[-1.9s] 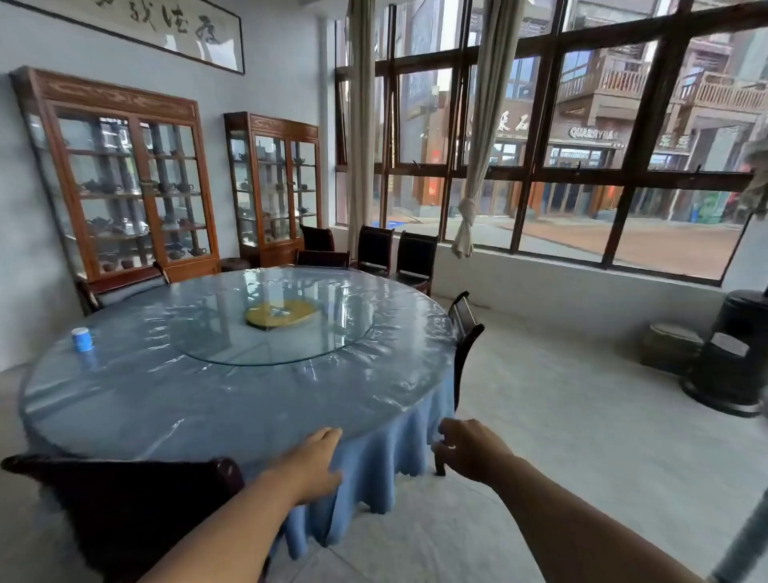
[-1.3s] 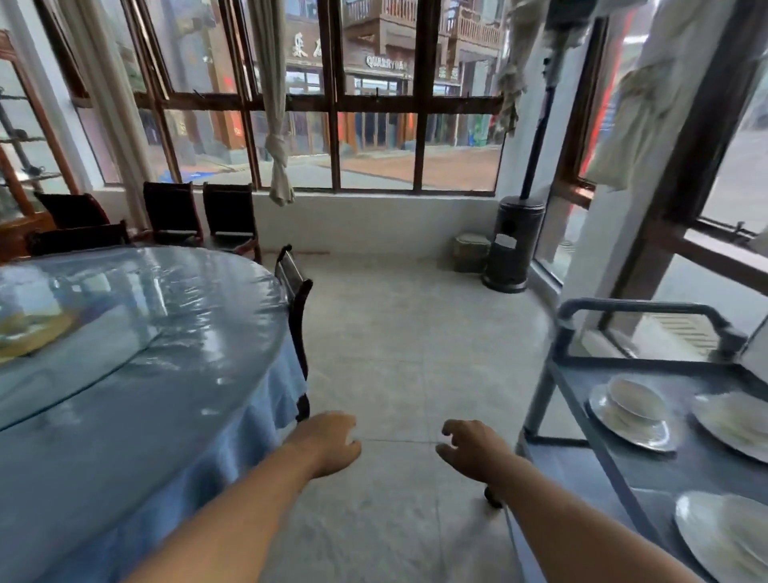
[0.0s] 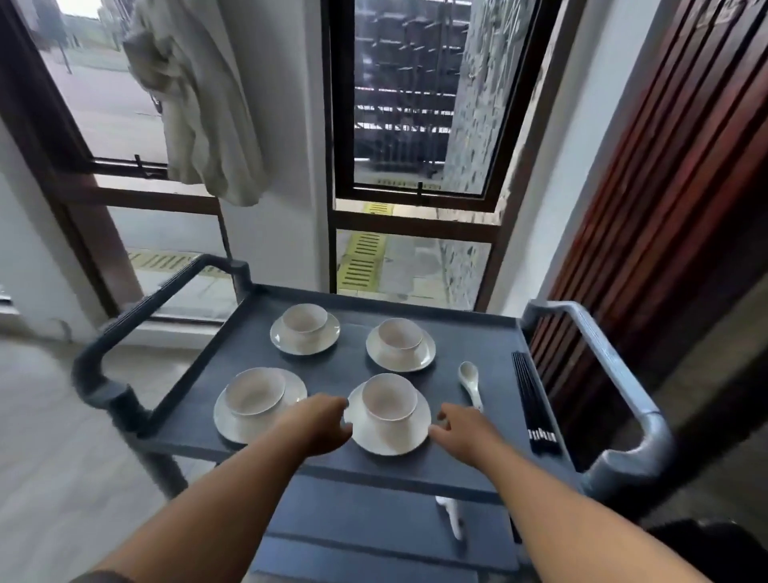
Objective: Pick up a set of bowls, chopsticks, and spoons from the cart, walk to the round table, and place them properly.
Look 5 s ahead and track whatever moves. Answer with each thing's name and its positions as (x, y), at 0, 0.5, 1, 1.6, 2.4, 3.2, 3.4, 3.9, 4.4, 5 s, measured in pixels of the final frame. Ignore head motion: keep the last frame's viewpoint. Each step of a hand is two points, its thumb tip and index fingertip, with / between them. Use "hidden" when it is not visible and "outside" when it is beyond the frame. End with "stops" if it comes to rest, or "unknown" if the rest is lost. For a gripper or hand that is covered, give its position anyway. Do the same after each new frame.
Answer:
white bowl: (390, 398) (390, 398) (389, 402) (408, 376) (420, 362) (434, 369) (432, 369) (433, 365) (431, 363) (397, 347)
white plate: (388, 418) (388, 418) (388, 420) (401, 397) (417, 386) (432, 394) (431, 393) (430, 391) (428, 388) (398, 373)
white soup spoon: (472, 385) (472, 385) (472, 385) (472, 385) (473, 381) (522, 388) (516, 393) (516, 395) (514, 391) (486, 348)
pair of black chopsticks: hidden hidden hidden hidden hidden (520, 386) (515, 388) (515, 392) (515, 388) (475, 357)
left hand: (351, 424)/(345, 405) (355, 407)/(344, 401) (350, 410)/(352, 402) (366, 383)/(375, 375) (388, 385)/(392, 363) (403, 394)/(407, 369) (403, 395)/(406, 368) (402, 390)/(407, 367) (399, 386)/(403, 365) (369, 377)/(374, 352)
right hand: (431, 428)/(439, 431) (429, 413)/(442, 418) (425, 421)/(433, 424) (441, 401)/(443, 400) (473, 386)/(486, 394) (520, 397)/(530, 400) (523, 399)/(530, 404) (519, 401)/(530, 406) (524, 401)/(528, 403) (474, 361)/(474, 365)

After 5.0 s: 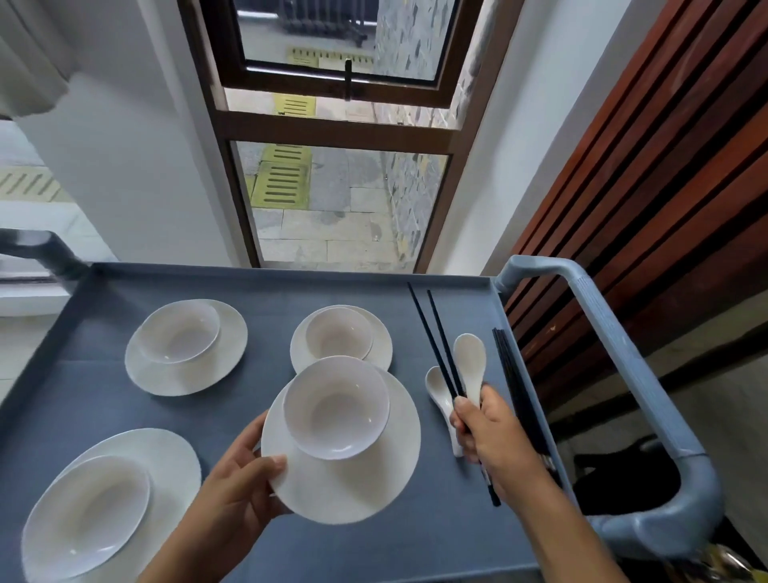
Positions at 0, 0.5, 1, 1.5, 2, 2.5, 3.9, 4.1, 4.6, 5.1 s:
white bowl: (336, 408) (180, 504) hidden hidden hidden hidden hidden hidden hidden hidden
white plate: (341, 444) (207, 538) outside hidden hidden hidden hidden hidden hidden hidden
white soup spoon: (472, 375) (282, 396) outside hidden hidden hidden hidden hidden hidden hidden
pair of black chopsticks: (457, 394) (296, 427) outside hidden hidden hidden hidden hidden hidden hidden
left hand: (291, 470)/(298, 412) outside/(119, 546) unknown
right hand: (456, 401)/(456, 409) (280, 446)/(293, 462) outside unknown

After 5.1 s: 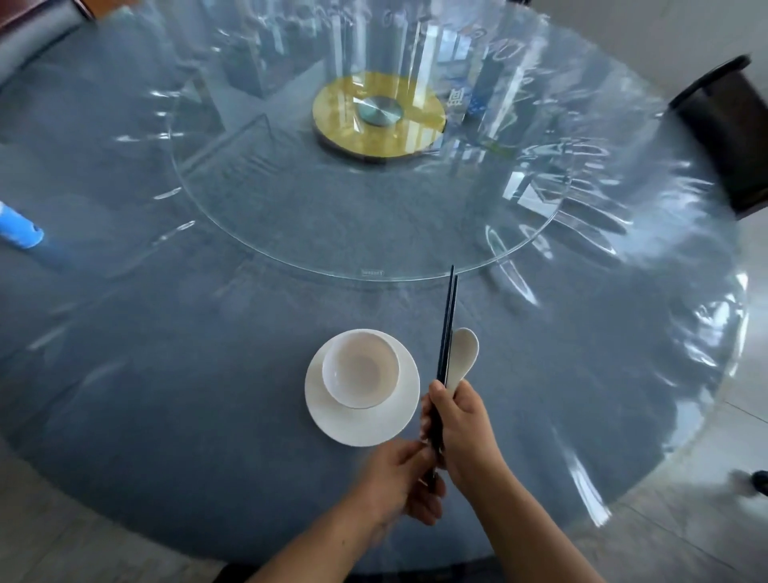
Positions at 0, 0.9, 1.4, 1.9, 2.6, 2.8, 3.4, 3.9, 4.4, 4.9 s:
white soup spoon: (461, 359) (437, 324) (416, 326) (419, 323) (436, 324) (430, 327) (378, 370) (371, 375) (368, 377) (375, 379)
pair of black chopsticks: (443, 375) (413, 391) (403, 406) (404, 396) stops
left hand: (432, 448)/(445, 470) (410, 466)/(423, 480) (400, 465)/(402, 474) (398, 476)/(401, 483) (371, 476)/(374, 482) (318, 420)/(325, 421) (331, 373)/(338, 352) (332, 375)/(339, 354) (331, 374)/(340, 353) (303, 383)/(307, 370)
right hand: (433, 382)/(429, 402) (423, 337)/(431, 359) (404, 352)/(409, 361) (403, 346)/(408, 354) (432, 349)/(433, 350) (441, 360)/(434, 355) (401, 374)/(401, 362) (392, 375)/(397, 366) (390, 375)/(397, 366) (434, 374)/(434, 383)

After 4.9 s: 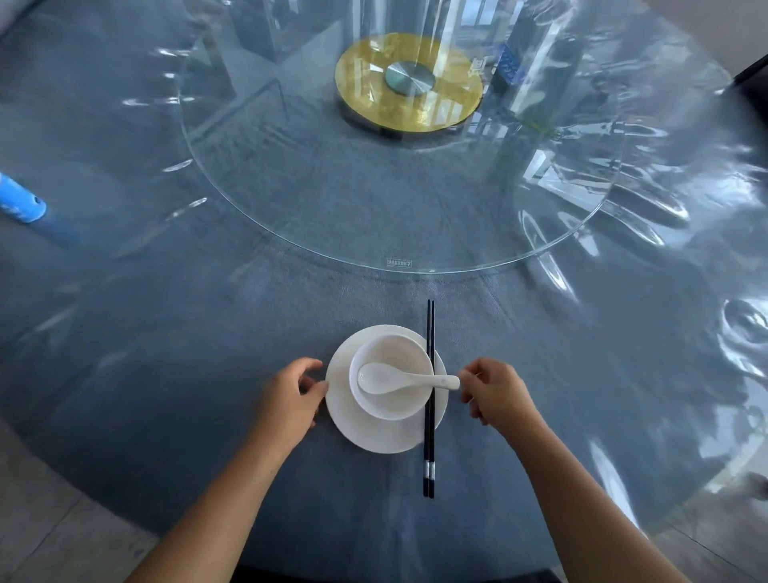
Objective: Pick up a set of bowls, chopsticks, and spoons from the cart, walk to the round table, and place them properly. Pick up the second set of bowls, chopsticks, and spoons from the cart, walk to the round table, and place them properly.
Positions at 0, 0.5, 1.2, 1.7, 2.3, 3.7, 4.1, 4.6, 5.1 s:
white plate: (386, 391) (386, 393) (396, 402) hidden hidden hidden hidden hidden hidden
left hand: (323, 380)/(327, 367) (326, 392)/(333, 371) (388, 464)/(394, 478) outside outside outside outside outside outside
right hand: (464, 377)/(463, 386) (444, 390)/(458, 405) (542, 457)/(543, 465) outside outside outside outside outside outside

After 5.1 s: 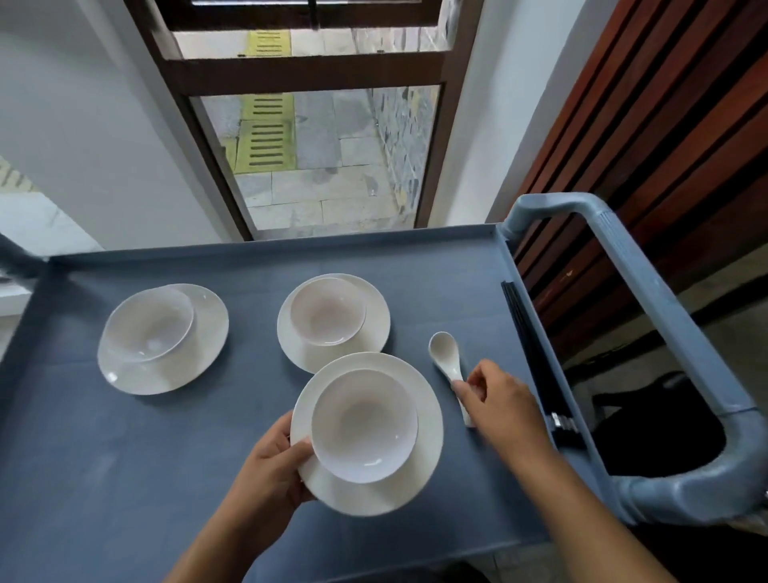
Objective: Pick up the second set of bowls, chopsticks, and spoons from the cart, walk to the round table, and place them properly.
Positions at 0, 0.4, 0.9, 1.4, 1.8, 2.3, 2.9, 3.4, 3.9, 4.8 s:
white bowl: (364, 426) (369, 425) (396, 416) (404, 418) (406, 424) (407, 426) (374, 426) (95, 523) outside hidden
white plate: (367, 435) (371, 435) (398, 427) (405, 429) (407, 434) (407, 438) (380, 439) (134, 525) outside hidden
white soup spoon: (451, 371) (460, 360) (531, 356) (522, 357) (524, 356) (524, 357) (500, 328) (221, 361) outside hidden
pair of black chopsticks: hidden hidden hidden (524, 354) (523, 355) (528, 362) (505, 335) (214, 400) outside hidden
left hand: (324, 440)/(332, 412) (333, 446)/(340, 413) (361, 432)/(367, 402) (366, 431)/(376, 403) (373, 440)/(377, 408) (371, 441)/(377, 410) (343, 450)/(349, 416) outside/(57, 553) unknown
right hand: (454, 380)/(474, 393) (464, 377)/(484, 391) (526, 378)/(548, 374) (536, 369)/(547, 369) (537, 368)/(549, 367) (537, 373)/(547, 377) (506, 350)/(515, 360) (204, 406)/(216, 413) outside unknown

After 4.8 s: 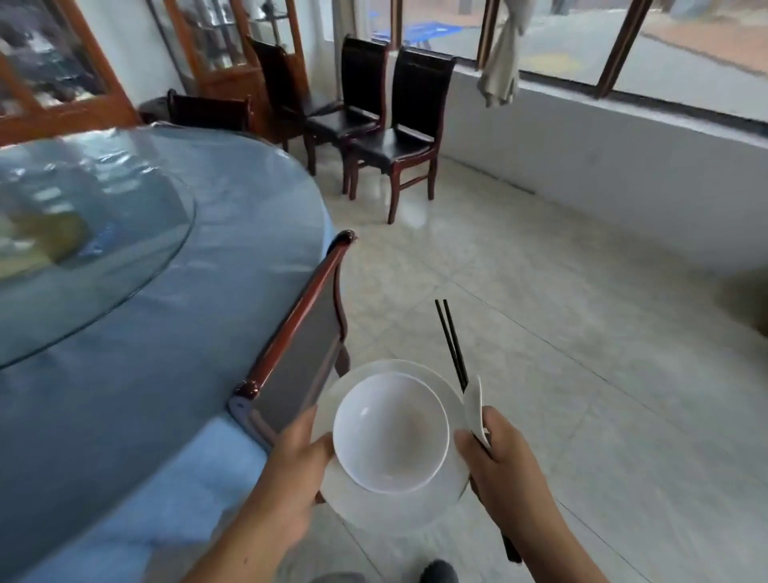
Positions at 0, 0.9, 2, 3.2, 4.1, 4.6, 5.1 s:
white bowl: (391, 433) (257, 287) (223, 311) (212, 291) stops
white plate: (390, 448) (251, 279) (216, 298) stops
white soup spoon: (476, 411) (272, 237) (233, 265) (199, 245) (189, 264) (206, 249) (214, 280)
pair of black chopsticks: (475, 423) (278, 240) (231, 262) (232, 268) (230, 280) (224, 274) (225, 275)
left hand: (350, 430)/(353, 404) (218, 295)/(214, 283) (191, 319)/(167, 325) (263, 280)/(273, 282) (267, 294)/(271, 294) (268, 295)/(273, 296) (184, 330)/(183, 331)
right hand: (461, 434)/(467, 448) (274, 247)/(280, 250) (241, 270)/(248, 268) (206, 257)/(212, 255) (198, 270)/(210, 271) (210, 255)/(225, 253) (220, 269)/(205, 265)

